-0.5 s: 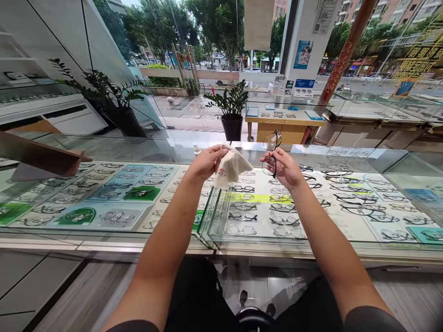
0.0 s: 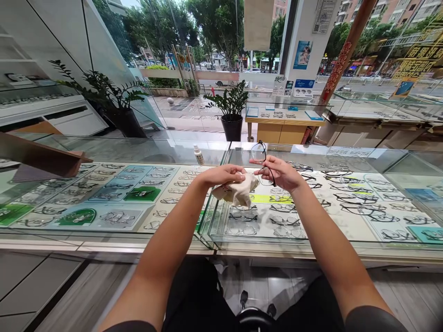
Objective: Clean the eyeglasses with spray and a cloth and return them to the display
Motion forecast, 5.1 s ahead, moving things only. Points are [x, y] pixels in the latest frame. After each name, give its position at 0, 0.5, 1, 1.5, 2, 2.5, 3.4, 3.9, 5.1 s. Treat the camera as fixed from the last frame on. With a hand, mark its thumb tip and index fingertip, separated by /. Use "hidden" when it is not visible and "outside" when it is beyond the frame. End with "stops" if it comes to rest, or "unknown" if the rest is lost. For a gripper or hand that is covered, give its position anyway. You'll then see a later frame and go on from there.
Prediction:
black-rimmed eyeglasses: [263, 164] [256, 175] [262, 166] [269, 158] [269, 157] [260, 162] [264, 158] [265, 155] [255, 158]
beige cleaning cloth: [237, 190] [236, 189] [234, 185] [233, 172] [222, 173] [241, 179] [250, 184] [252, 187] [243, 169]
left hand: [245, 184]/[242, 179] [245, 179]/[241, 173] [229, 177]/[224, 179] [220, 152]/[219, 159] [220, 148]/[220, 154] [245, 171]/[240, 169] [252, 169]/[255, 172] [262, 171]/[248, 171] [250, 169]/[252, 162]
right hand: [264, 162]/[267, 166] [256, 174]/[258, 175] [263, 165]/[264, 166] [268, 156]/[271, 159] [268, 156]/[271, 159] [258, 161]/[260, 165] [260, 158]/[261, 162] [260, 158]/[262, 162] [254, 161]/[251, 160]

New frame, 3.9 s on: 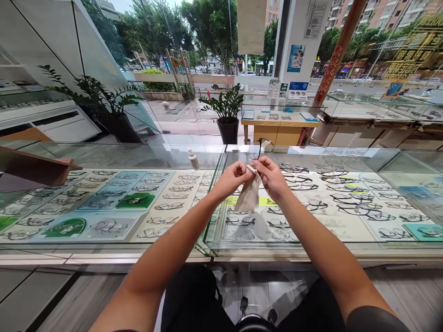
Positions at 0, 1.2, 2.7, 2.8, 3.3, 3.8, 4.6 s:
black-rimmed eyeglasses: [260, 159] [250, 162] [256, 110] [255, 110] [255, 113] [254, 113] [253, 120]
beige cleaning cloth: [248, 191] [238, 173] [249, 138] [246, 140] [247, 140] [247, 140] [241, 136]
left hand: [257, 175]/[244, 174] [246, 173]/[247, 166] [251, 117]/[260, 126] [250, 123]/[257, 131] [250, 120]/[254, 135] [249, 121]/[255, 131] [236, 109]/[244, 127]
right hand: [255, 162]/[257, 166] [249, 165]/[246, 164] [252, 115]/[249, 116] [252, 115]/[250, 117] [252, 116]/[254, 120] [252, 115]/[254, 119] [249, 120]/[255, 124]

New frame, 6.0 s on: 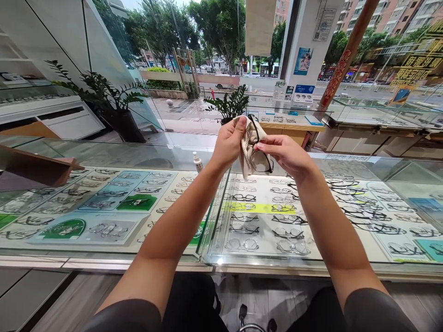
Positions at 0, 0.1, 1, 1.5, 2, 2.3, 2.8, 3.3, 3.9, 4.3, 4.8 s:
black-rimmed eyeglasses: [258, 146] [264, 140] [274, 136] [271, 135] [276, 135] [274, 130] [267, 122] stops
beige cleaning cloth: [249, 148] [256, 148] [224, 153] [246, 136] [250, 136] [249, 135] [234, 128] [232, 124] [232, 130] [232, 140] [233, 131]
left hand: [247, 116]/[252, 131] [255, 125]/[256, 130] [239, 118]/[231, 123] [266, 149]/[255, 122] [272, 147]/[260, 123] [271, 144]/[257, 125] [261, 135]/[245, 120] [261, 134]/[246, 113] [259, 125]/[244, 108] [252, 130]/[241, 105] [260, 130]/[243, 106]
right hand: [256, 148]/[255, 148] [262, 143]/[262, 145] [273, 138]/[277, 143] [277, 138]/[276, 142] [277, 134]/[277, 139] [281, 127]/[279, 127] [296, 115]/[292, 131] [293, 116]/[292, 135] [297, 111]/[294, 131] [297, 111]/[295, 127] [292, 111]/[293, 128]

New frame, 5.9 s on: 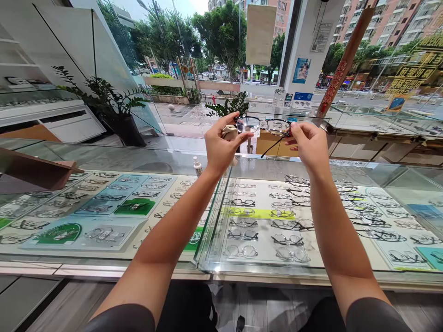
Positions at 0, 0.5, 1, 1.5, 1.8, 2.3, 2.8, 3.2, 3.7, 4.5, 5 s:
black-rimmed eyeglasses: [264, 125] [258, 127] [263, 127] [263, 129] [264, 130] [269, 138] [265, 301] hidden [323, 231] [315, 220] [319, 219]
beige cleaning cloth: [230, 136] [226, 137] [230, 135] [231, 136] [231, 137] [230, 145] [243, 237] [268, 288] [199, 300] hidden hidden
left hand: [253, 136]/[240, 114] [247, 138]/[236, 113] [255, 139]/[241, 113] [254, 142]/[242, 118] [254, 144]/[240, 117] [256, 151]/[251, 127] [271, 222]/[267, 218] [298, 272]/[293, 254] [231, 267]/[199, 285] [205, 213]/[192, 225] [204, 212]/[193, 224]
right hand: [290, 120]/[289, 135] [286, 121]/[285, 134] [289, 121]/[286, 134] [291, 123]/[289, 132] [293, 120]/[287, 126] [304, 117]/[291, 128] [275, 237]/[264, 225] [306, 325]/[294, 298] [318, 209]/[318, 211] [316, 208]/[315, 212] [313, 201]/[313, 206]

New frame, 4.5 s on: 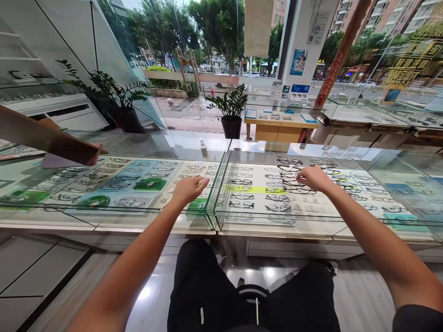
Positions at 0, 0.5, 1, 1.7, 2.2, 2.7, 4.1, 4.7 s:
black-rimmed eyeglasses: [291, 172] [290, 172] [289, 166] [239, 150] [233, 155] [243, 150] [251, 149] [246, 151]
beige cleaning cloth: hidden hidden hidden [221, 173] [218, 174] [224, 170] [226, 163] [227, 169]
left hand: [209, 180]/[200, 189] [208, 179]/[200, 189] [206, 179]/[201, 186] [239, 153]/[239, 156] [240, 156]/[238, 160] [247, 156]/[242, 160] [240, 149]/[238, 153] [245, 154]/[242, 159]
right hand: [298, 179]/[298, 182] [296, 173]/[297, 178] [299, 168]/[297, 174] [245, 155]/[241, 149] [242, 161]/[236, 152] [248, 150]/[247, 155] [254, 150]/[256, 153] [250, 151]/[251, 154]

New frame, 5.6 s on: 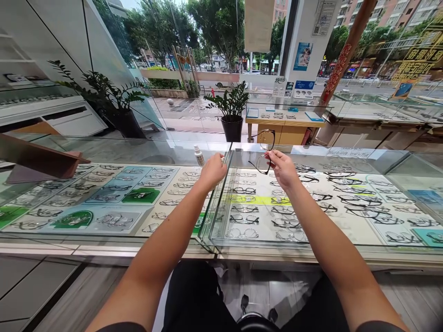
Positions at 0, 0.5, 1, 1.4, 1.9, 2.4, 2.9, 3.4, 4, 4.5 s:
black-rimmed eyeglasses: [266, 152] [269, 153] [266, 155] [261, 160] [253, 167] [252, 167] [258, 162] [260, 161] [267, 158] [268, 156]
beige cleaning cloth: [221, 166] [208, 177] stops
small white spray bottle: [199, 156] [205, 151] [210, 147] [221, 156] [232, 162] [233, 164] [236, 166] [240, 170] [201, 154] hidden
right hand: [268, 152]/[266, 154] [266, 154]/[266, 157] [262, 157]/[261, 158] [257, 161]/[255, 164] [249, 167]/[247, 171] [248, 168]/[246, 173] [255, 162]/[253, 165] [256, 160]/[253, 164] [263, 156]/[262, 158] [264, 156]/[263, 157]

